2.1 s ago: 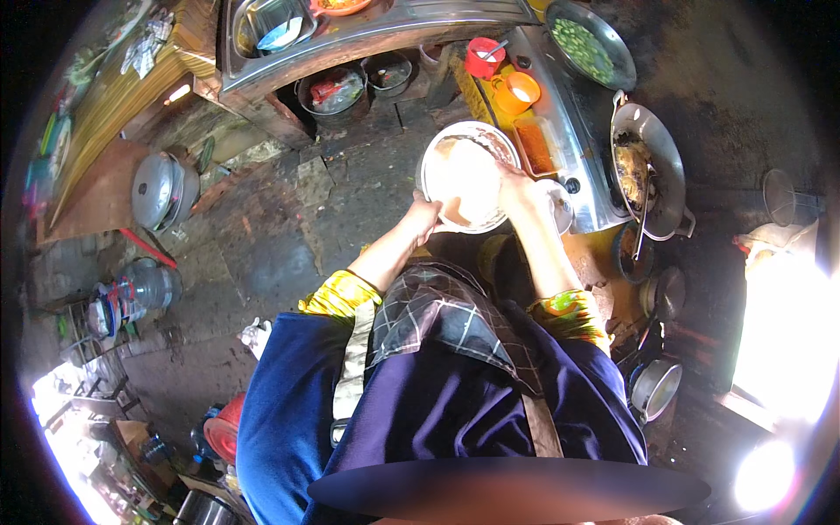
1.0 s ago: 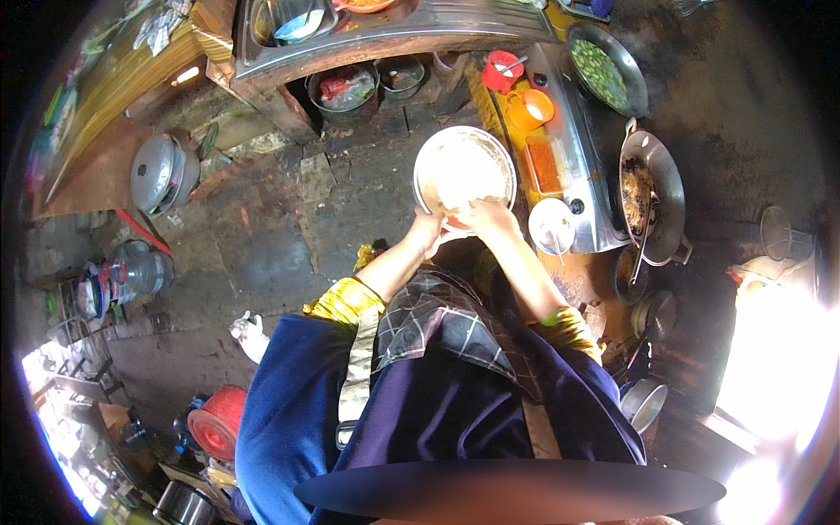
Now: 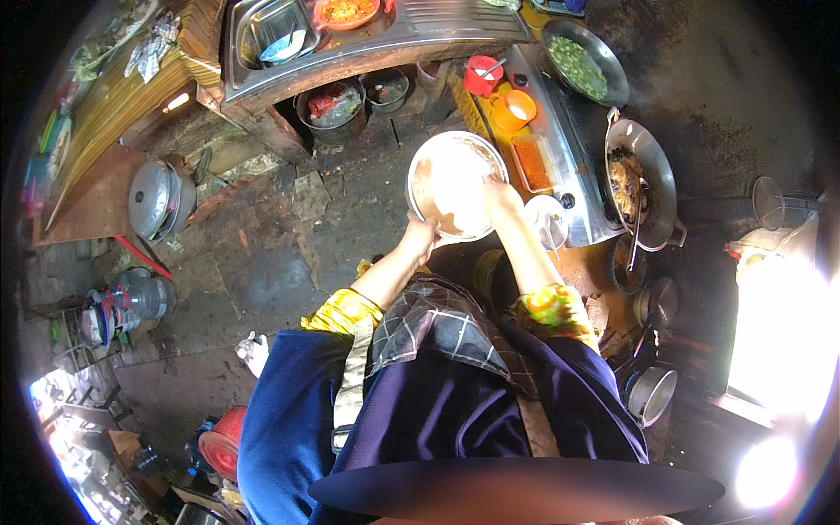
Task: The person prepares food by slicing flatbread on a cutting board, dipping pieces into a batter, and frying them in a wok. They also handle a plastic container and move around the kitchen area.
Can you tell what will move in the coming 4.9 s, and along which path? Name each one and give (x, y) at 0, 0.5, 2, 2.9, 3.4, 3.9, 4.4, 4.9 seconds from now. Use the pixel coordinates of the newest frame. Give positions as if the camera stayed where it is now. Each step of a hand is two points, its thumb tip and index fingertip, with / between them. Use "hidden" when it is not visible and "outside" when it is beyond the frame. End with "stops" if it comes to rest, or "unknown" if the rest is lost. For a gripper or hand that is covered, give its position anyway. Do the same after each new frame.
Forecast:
metal batter bowl: (457, 185) (459, 188) (513, 263) (574, 288) (585, 278) stops
red plastic spoon: (478, 181) (487, 160) (500, 261) (589, 297) stops
black-handled kitchen knife: hidden hidden (595, 353) (595, 353) (595, 353) (596, 352) (590, 356) (580, 385)
left hand: (437, 220)/(424, 207) (437, 221)/(428, 203) (468, 278)/(471, 273) (537, 287)/(537, 291) (544, 321)/(540, 310) (558, 358)/(573, 337) (570, 336)/(577, 322) (575, 336)/(584, 319)
right hand: (475, 195)/(483, 196) (496, 175)/(495, 156) (505, 271)/(501, 273) (549, 407)/(552, 406) (562, 355)/(571, 356) (573, 358)/(583, 356) (572, 364)/(574, 356) (553, 394)/(556, 385)

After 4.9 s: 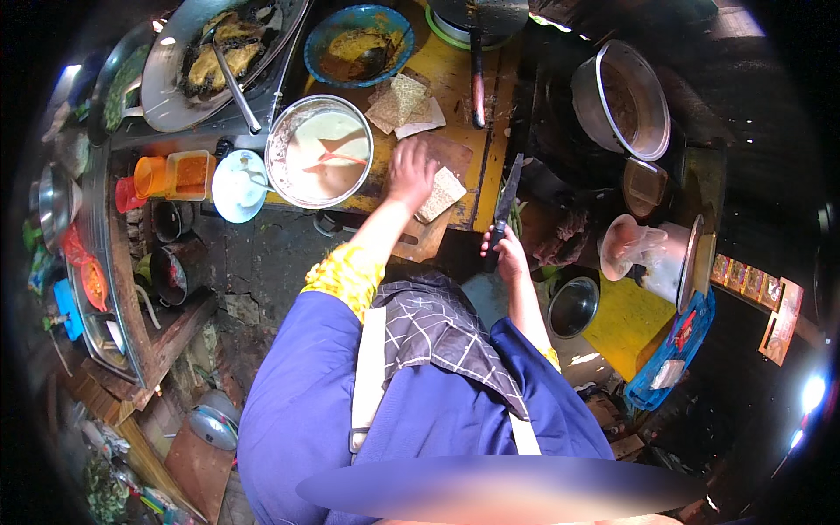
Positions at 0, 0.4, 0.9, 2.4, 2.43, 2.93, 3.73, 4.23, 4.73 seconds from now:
black-handled kitchen knife: (505, 207) (494, 189) (468, 189) (457, 204) (457, 204) (465, 200) (453, 206) (453, 211) (443, 207)
left hand: (436, 167)/(421, 141) (445, 206)/(434, 170) (434, 186)/(416, 165) (436, 190)/(414, 170) (436, 190)/(414, 170) (435, 194)/(416, 172) (434, 193)/(412, 171) (418, 207)/(401, 186) unknown
right hand: (495, 243)/(492, 226) (491, 214)/(487, 213) (471, 211)/(469, 217) (460, 221)/(463, 226) (461, 222)/(462, 225) (468, 217)/(474, 223) (456, 221)/(461, 223) (457, 226)/(463, 231) (444, 219)/(453, 225)

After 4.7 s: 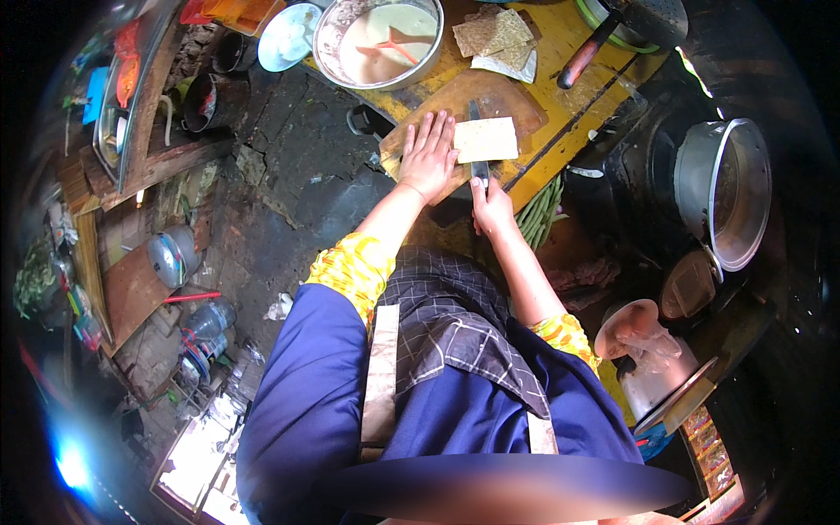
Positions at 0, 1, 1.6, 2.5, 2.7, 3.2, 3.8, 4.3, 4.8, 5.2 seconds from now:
black-handled kitchen knife: (479, 163) (470, 172) (471, 193) (537, 193) (520, 175) (491, 175) (522, 206) (524, 194) (525, 190) (518, 179)
pale tempeh block: (485, 142) (485, 139) (484, 136) (493, 131) (473, 148) (444, 155) (444, 155) (496, 164) stops
thin tempeh slice: hidden hidden (480, 128) (512, 57) stops
wooden cutting board: (463, 130) (463, 130) (463, 130) (463, 130) (463, 130) (459, 133) (492, 143) stops
right hand: (474, 178)/(479, 191) (472, 190)/(487, 192) (482, 217)/(498, 221) (524, 217)/(522, 228) (511, 204)/(506, 214) (477, 208)/(473, 212) (501, 235)/(491, 240) (509, 222)/(497, 230) (510, 221)/(499, 229) (503, 212)/(499, 215)

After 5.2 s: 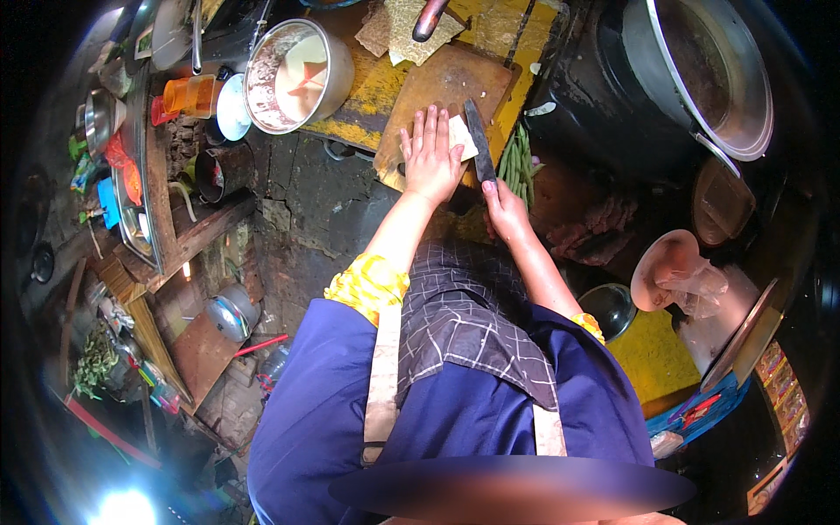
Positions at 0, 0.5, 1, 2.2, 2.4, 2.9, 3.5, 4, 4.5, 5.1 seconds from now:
black-handled kitchen knife: (479, 147) (481, 144) hidden (434, 105) (434, 105) hidden hidden hidden hidden hidden
pale tempeh block: (454, 139) (430, 150) (430, 150) (430, 150) (430, 150) hidden hidden hidden hidden hidden
left hand: (460, 147)/(443, 113) (424, 208)/(392, 181) (399, 326)/(382, 321) (430, 330)/(422, 327) (438, 339)/(430, 335) (473, 373)/(476, 371) (432, 401)/(438, 397) (420, 405)/(430, 402) (372, 408)/(379, 404) (367, 426)/(372, 423)
right hand: (485, 185)/(488, 189) (507, 133)/(504, 108) (420, 94)/(406, 77) (459, 220)/(446, 213) (455, 224)/(443, 220) (388, 301)/(384, 297) (347, 347)/(345, 338) (285, 361)/(286, 356) (303, 411)/(304, 408) (280, 399)/(279, 394)

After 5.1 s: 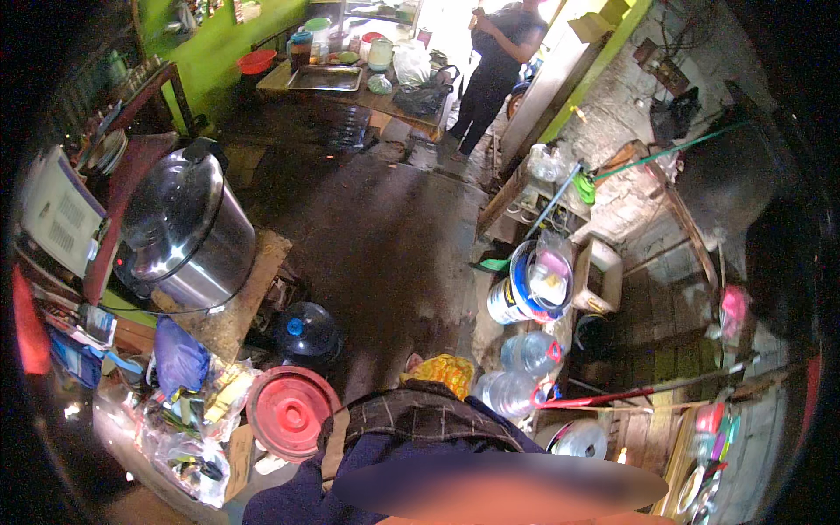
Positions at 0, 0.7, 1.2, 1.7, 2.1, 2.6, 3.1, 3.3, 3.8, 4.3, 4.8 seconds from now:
clear drinking glass: hidden hidden hidden hidden hidden hidden hidden hidden (123, 87) (286, 52) (341, 65)
left hand: (321, 409)/(316, 411) (327, 330)/(324, 336) (294, 215)/(293, 223) (304, 234)/(306, 241) (257, 215)/(259, 223) (183, 127)/(182, 130) (92, 136)/(88, 135) (95, 143)/(89, 145) (128, 84)/(121, 89) (276, 55)/(280, 54) (307, 44)/(302, 44)
right hand: (496, 431)/(498, 431) (440, 230)/(440, 229) (453, 211)/(453, 211) (354, 137)/(351, 138) (300, 139)/(299, 141) (263, 124)/(263, 127) (260, 120)/(264, 122) (258, 122)/(262, 124) (256, 98)/(259, 100) (278, 52)/(295, 49) (336, 62)/(352, 65)

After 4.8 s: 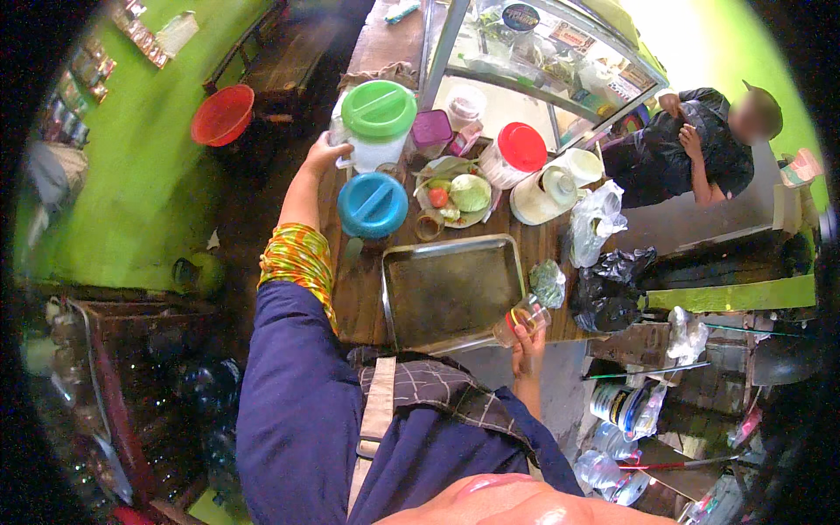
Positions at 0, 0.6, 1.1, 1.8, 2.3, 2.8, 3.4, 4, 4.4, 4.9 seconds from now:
clear drinking glass: (522, 322) (511, 261) (480, 263) (479, 326) (478, 326) (490, 321) (586, 278) (613, 238) (603, 238) hidden
plastic pitcher with green lid: (375, 123) (329, 94) (484, 338) (541, 366) (549, 369) (552, 362) (476, 343) (308, 399) (279, 354) (282, 148)
left hand: (350, 144)/(330, 132) (281, 111)/(270, 108) (363, 315)/(326, 304) (476, 377)/(432, 366) (476, 379)/(442, 363) (479, 374)/(445, 359) (358, 393)/(358, 384) (257, 439)/(258, 432) (226, 399)/(226, 392) (232, 183)/(238, 186)
right hand: (517, 327)/(536, 306) (503, 276)/(520, 240) (479, 287)/(482, 230) (476, 344)/(470, 307) (476, 346)/(471, 304) (487, 345)/(485, 301) (574, 291)/(597, 264) (605, 230)/(627, 234) (595, 238)/(614, 240) (613, 298)/(630, 286)

